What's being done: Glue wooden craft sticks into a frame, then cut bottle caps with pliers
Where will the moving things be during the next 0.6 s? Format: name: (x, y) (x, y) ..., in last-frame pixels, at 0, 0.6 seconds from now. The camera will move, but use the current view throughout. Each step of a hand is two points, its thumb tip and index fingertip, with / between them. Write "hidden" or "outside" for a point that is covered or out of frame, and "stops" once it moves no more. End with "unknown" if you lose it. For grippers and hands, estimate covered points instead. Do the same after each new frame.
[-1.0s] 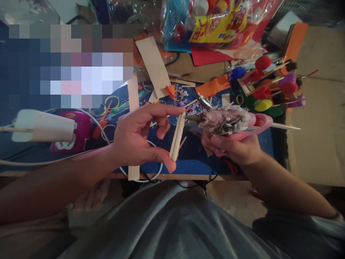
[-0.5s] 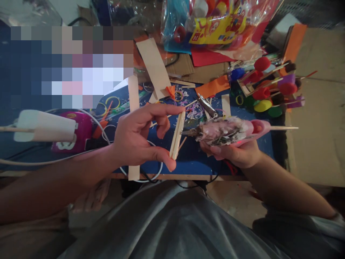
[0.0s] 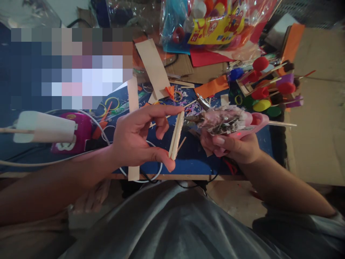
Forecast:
left hand: (169, 167)/(181, 108) (176, 173)/(185, 107)

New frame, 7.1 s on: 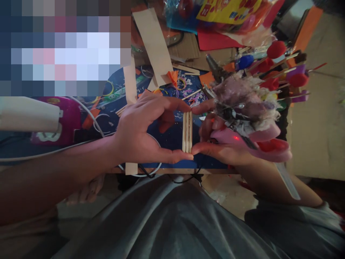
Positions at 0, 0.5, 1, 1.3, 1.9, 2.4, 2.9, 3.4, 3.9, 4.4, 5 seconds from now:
pink hot glue gun: hidden hidden hidden (247, 83) (244, 82) (291, 96) (274, 123) (258, 122) (262, 121) (268, 121) (268, 121)
glued wooden stick panel: (187, 132) (186, 132) (186, 132) (179, 110) (173, 99) (172, 99) (172, 106) (177, 110) (183, 123) (187, 133) (189, 135)
left hand: (187, 160)/(187, 113) (186, 161)/(186, 112) (191, 161)/(189, 116) (186, 139)/(177, 94) (184, 125)/(169, 84) (182, 121)/(167, 83) (179, 124)/(171, 89) (181, 132)/(173, 94) (187, 146)/(181, 107) (191, 156)/(186, 115) (187, 156)/(192, 119)

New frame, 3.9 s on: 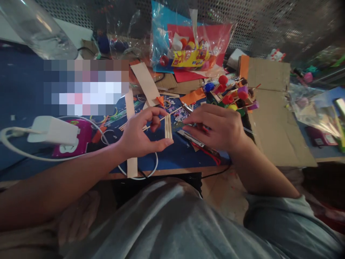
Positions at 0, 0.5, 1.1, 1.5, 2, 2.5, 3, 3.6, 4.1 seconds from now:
glued wooden stick panel: (168, 127) (172, 135) (174, 135) (175, 139) (176, 143) (176, 145) (175, 145) (175, 151) (175, 149)
left hand: (173, 142)/(166, 118) (177, 150)/(170, 123) (175, 151)/(175, 125) (177, 150)/(178, 126) (176, 157)/(174, 130) (180, 162)/(175, 136) (178, 161)/(172, 140) (180, 165)/(169, 147) (179, 163)/(170, 147)
right hand: (185, 129)/(181, 127) (175, 130)/(172, 128) (178, 130)/(175, 129) (178, 130)/(170, 130) (178, 132)/(171, 135) (176, 135)/(171, 137) (174, 140)/(170, 140) (176, 159)/(169, 150) (177, 157)/(170, 146)

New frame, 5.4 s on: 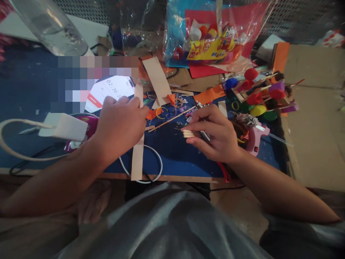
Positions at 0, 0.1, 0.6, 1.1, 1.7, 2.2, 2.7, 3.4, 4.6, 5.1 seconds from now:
glued wooden stick panel: (190, 133) (190, 133) (189, 133) (188, 134) (187, 130) (187, 126) (185, 128) (186, 127) (189, 124) (193, 121)
second wooden stick panel: hidden hidden hidden hidden (172, 132) (170, 128) (175, 129) (160, 110) hidden (187, 117)
long narrow beige paper strip: (138, 145) (137, 141) (128, 134) (120, 153) (130, 122) stops
left hand: (145, 116)/(141, 122) (142, 116)/(136, 119) (138, 116)/(135, 121) (157, 109)/(158, 111) (177, 123)/(175, 124) (174, 124)/(175, 116) (178, 125)/(178, 121) (156, 108)/(161, 101) (171, 112)/(174, 103) (183, 105)/(186, 110)
right hand: (185, 143)/(182, 132) (184, 143)/(182, 131) (185, 142)/(183, 132) (183, 143)/(181, 132) (181, 139)/(180, 131) (183, 132)/(180, 123) (181, 136)/(178, 125) (183, 134)/(179, 125) (187, 130)/(184, 123) (190, 126)/(188, 121)

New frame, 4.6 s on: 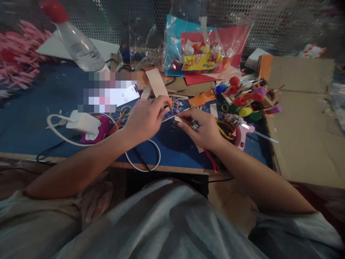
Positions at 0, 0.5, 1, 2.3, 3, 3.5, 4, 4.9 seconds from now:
second wooden stick panel: hidden (172, 110) (166, 115) (166, 121) (166, 122) (166, 122) (167, 123) (165, 121)
left hand: (166, 111)/(169, 104) (172, 103)/(176, 108) (169, 113)/(172, 118) (175, 124)/(174, 121) (175, 126)/(174, 122) (176, 129)/(176, 120) (176, 130)/(178, 123) (177, 128)/(173, 120)

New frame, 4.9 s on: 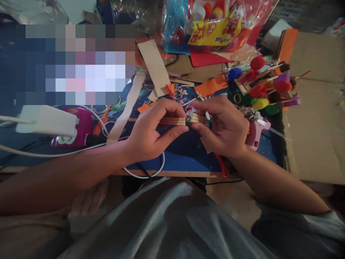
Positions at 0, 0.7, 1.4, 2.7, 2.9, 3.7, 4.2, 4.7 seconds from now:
glued wooden stick panel: (197, 119) (208, 109) (197, 118) (191, 124) (191, 123) (190, 125) (189, 125) (191, 120)
left hand: (191, 132)/(185, 120) (188, 125)/(180, 113) (192, 133)/(185, 117) (189, 133)/(190, 122) (190, 133)/(190, 123) (189, 134)/(189, 124) (190, 135)/(190, 124) (188, 131)/(187, 120)
right hand: (189, 126)/(186, 112) (207, 118)/(210, 105) (196, 120)/(196, 113) (188, 123)/(190, 119) (188, 123)/(189, 119) (187, 125)/(188, 121) (187, 128)/(189, 121) (198, 110)/(192, 107)

